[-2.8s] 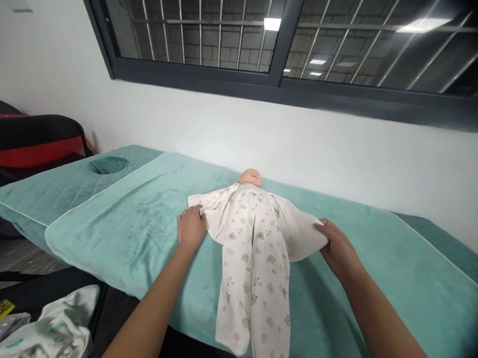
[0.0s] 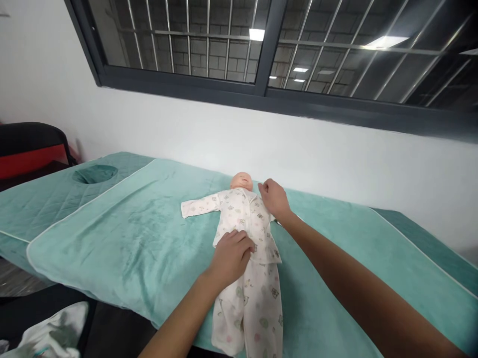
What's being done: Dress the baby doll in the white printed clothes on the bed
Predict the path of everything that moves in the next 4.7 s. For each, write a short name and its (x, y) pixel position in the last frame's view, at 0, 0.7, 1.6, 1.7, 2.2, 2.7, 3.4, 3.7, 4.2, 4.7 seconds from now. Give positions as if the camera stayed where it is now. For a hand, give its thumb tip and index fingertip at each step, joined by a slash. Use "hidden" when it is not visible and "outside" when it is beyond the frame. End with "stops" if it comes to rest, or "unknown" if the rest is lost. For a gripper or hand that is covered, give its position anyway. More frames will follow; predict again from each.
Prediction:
left hand: (245, 248)/(252, 254) (251, 246)/(256, 241) (249, 248)/(255, 243) (250, 252)/(257, 247) (191, 212)/(180, 204) (183, 205)/(181, 197) (194, 205)/(198, 197) (241, 188)/(244, 190) (244, 185)/(244, 189) (243, 186)/(243, 186)
right hand: (257, 186)/(259, 194) (242, 185)/(245, 192) (277, 258)/(268, 254) (275, 262)/(267, 259) (300, 222)/(305, 223) (299, 210)/(299, 206) (271, 198)/(268, 199) (246, 194)/(251, 198) (246, 184)/(245, 188) (242, 189)/(243, 189)

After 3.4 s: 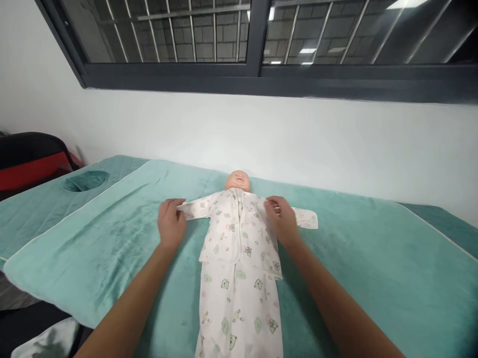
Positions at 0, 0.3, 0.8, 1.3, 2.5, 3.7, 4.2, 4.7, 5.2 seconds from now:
left hand: (179, 212)/(185, 202) (234, 190)/(238, 192) (237, 186)/(237, 191) (235, 187)/(236, 187) (233, 191)/(236, 189) (235, 202)/(235, 207) (237, 203)/(238, 205) (239, 199)/(240, 198) (238, 197)/(239, 199)
right hand: (269, 201)/(267, 201) (241, 196)/(246, 201) (239, 185)/(239, 189) (235, 191)/(237, 191) (240, 192)/(240, 191) (236, 213)/(242, 212) (241, 203)/(243, 208) (244, 198)/(243, 199) (243, 198)/(240, 195)

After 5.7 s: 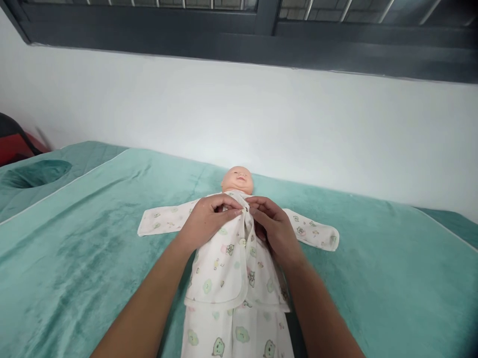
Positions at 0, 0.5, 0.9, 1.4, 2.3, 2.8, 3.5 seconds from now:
left hand: (241, 210)/(242, 212) (241, 208)/(241, 210) (241, 211)/(240, 203) (238, 210)/(243, 205) (240, 252)/(238, 249) (240, 242)/(235, 243) (243, 242)/(233, 238)
right hand: (251, 208)/(248, 203) (244, 214)/(244, 206) (238, 218)/(242, 210) (244, 212)/(245, 209) (244, 241)/(250, 252) (242, 241)/(250, 247) (239, 251)/(245, 242)

